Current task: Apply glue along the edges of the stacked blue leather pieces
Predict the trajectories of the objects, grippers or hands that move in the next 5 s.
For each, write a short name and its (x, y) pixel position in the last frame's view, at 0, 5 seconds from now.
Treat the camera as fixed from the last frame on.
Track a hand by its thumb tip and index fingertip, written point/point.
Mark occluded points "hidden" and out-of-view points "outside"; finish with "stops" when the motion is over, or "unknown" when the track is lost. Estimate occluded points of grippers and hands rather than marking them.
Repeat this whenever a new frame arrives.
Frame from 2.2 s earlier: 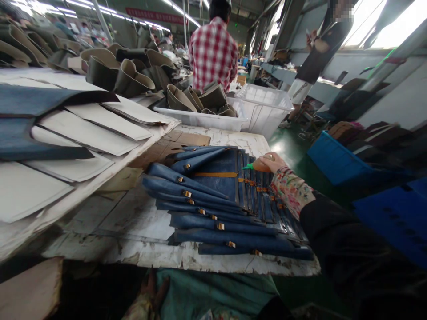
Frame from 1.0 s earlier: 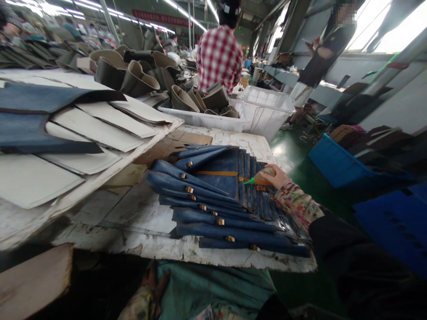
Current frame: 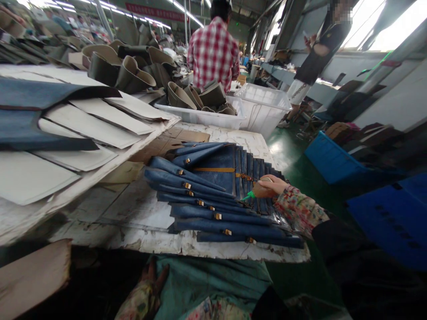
glue bottle with green nozzle: (262, 191) (251, 164)
right hand: (258, 182)/(260, 180) (248, 156)/(253, 155)

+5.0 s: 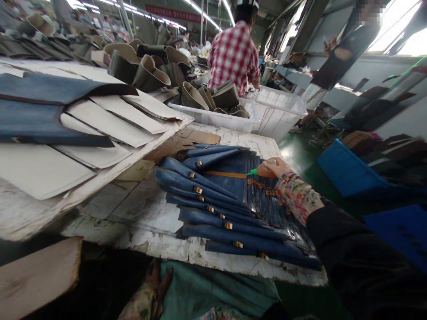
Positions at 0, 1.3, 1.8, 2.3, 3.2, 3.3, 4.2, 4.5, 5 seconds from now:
glue bottle with green nozzle: (265, 171) (267, 196) (269, 197) (268, 195) (262, 179) (263, 182) (261, 172) (261, 163) (260, 150)
left hand: (165, 267)/(156, 261) (198, 264)/(205, 252) (225, 209)/(228, 200) (222, 215)/(228, 205) stops
right hand: (263, 162)/(268, 161) (265, 186)/(266, 187) (269, 187)/(270, 187) (267, 189)/(269, 185) (261, 178)/(265, 170) (261, 181)/(264, 172) (259, 171)/(263, 162) (258, 164)/(263, 156) (257, 150)/(264, 142)

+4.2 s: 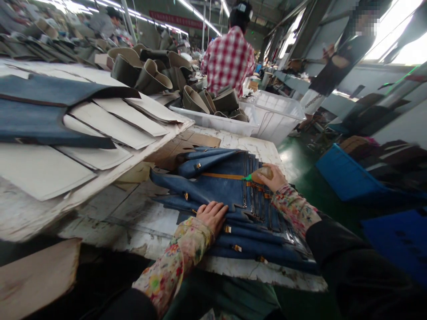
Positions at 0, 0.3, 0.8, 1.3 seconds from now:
glue bottle with green nozzle: (261, 175) (260, 166) (260, 153) (260, 161)
right hand: (258, 174)/(262, 166) (258, 168)/(263, 159) (257, 154)/(263, 146) (258, 159)/(263, 153)

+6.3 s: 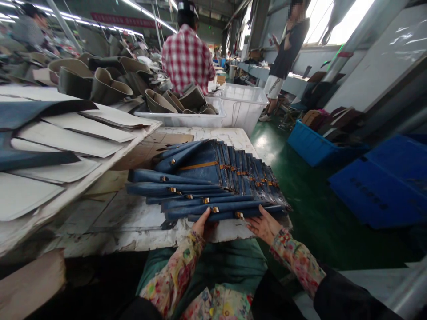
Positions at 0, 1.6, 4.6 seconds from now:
stack of blue leather pieces: (212, 180) (212, 175) (212, 163)
left hand: (210, 209)/(209, 209) (212, 197)/(209, 199) (203, 180)/(204, 168)
right hand: (257, 206)/(250, 211) (248, 200)/(247, 196) unknown

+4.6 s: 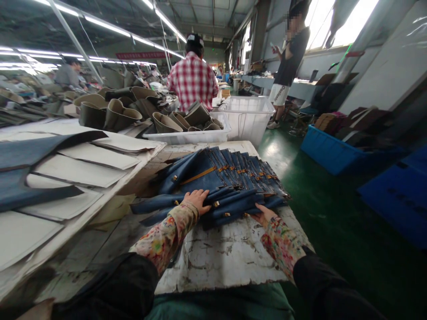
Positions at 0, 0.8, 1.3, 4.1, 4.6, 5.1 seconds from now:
stack of blue leather pieces: (217, 185) (215, 184) (219, 184) (214, 157) (213, 160) (210, 157)
left hand: (208, 205)/(208, 191) (202, 212)/(210, 192) (210, 197)/(214, 193) (208, 169)/(213, 164) (206, 173)/(214, 168) (204, 174)/(211, 167)

